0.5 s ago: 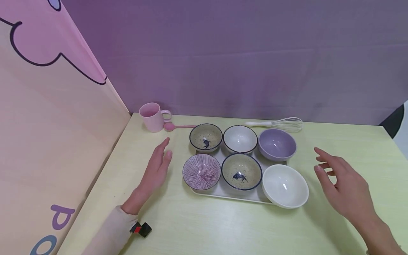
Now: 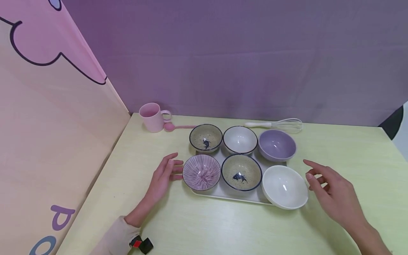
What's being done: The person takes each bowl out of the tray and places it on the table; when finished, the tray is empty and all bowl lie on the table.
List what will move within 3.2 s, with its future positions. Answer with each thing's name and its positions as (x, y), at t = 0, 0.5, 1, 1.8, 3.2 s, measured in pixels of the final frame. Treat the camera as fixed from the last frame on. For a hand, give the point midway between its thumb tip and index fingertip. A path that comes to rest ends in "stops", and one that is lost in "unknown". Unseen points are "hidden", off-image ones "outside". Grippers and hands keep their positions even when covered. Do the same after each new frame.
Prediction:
large plain white bowl: (285, 187) (285, 187) (285, 187) (286, 188) (318, 177)
left hand: (185, 155) (192, 155) (196, 158) stops
right hand: (309, 168) (302, 170) (302, 173) (303, 176) (337, 172)

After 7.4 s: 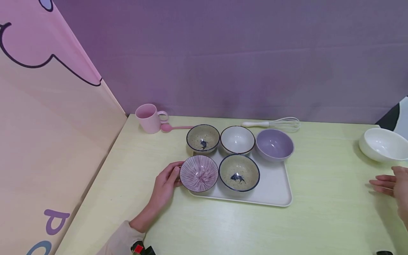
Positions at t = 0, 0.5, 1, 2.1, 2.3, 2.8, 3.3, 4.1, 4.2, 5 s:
large beige bowl with blue fish: (239, 174) (239, 174) (239, 174) (239, 174) (239, 174) (239, 174) (239, 174) (254, 173) (261, 172) (314, 159)
left hand: (191, 164) (190, 166) (192, 170) (200, 185) stops

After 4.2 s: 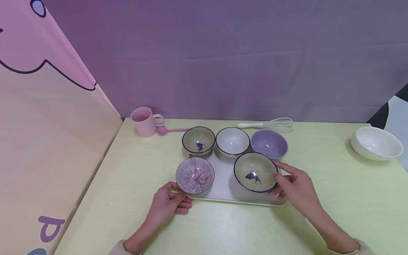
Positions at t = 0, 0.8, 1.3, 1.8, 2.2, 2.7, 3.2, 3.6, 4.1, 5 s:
large beige bowl with blue fish: (256, 173) (308, 158) (330, 153) (336, 155) (338, 151) (336, 145) (335, 142) stops
right hand: (278, 167) (329, 158) (350, 157) (353, 161) (354, 159) (349, 153) (346, 148) (347, 150) (339, 159) (293, 163)

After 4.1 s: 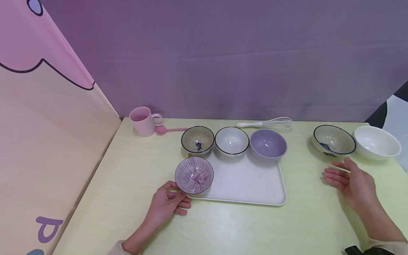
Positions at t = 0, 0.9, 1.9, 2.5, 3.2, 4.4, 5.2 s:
purple striped bowl: (194, 176) (194, 176) (194, 176) (194, 176) (199, 175) (260, 180) (305, 171)
right hand: (338, 159) (292, 163) (235, 180) (216, 170) (219, 169) (279, 176) (319, 175)

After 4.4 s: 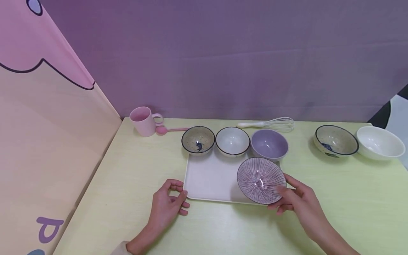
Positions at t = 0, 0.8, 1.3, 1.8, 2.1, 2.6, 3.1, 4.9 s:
purple striped bowl: (261, 181) (306, 172) (317, 168) (337, 175) (355, 177) (382, 176) (391, 180) (395, 177)
right hand: (280, 177) (321, 176) (329, 173) (349, 179) (366, 182) (388, 188) (403, 192) unknown

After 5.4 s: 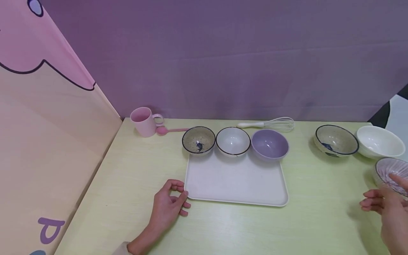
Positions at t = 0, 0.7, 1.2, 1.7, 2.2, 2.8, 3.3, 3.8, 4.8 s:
solid lavender bowl: (270, 145) (270, 145) (270, 145) (270, 145) (270, 145) (270, 145) (279, 143) (294, 147) (299, 142)
right hand: (384, 176) (321, 162) (298, 158) (292, 151) (289, 146) (290, 146) (298, 147) (313, 152) (316, 151)

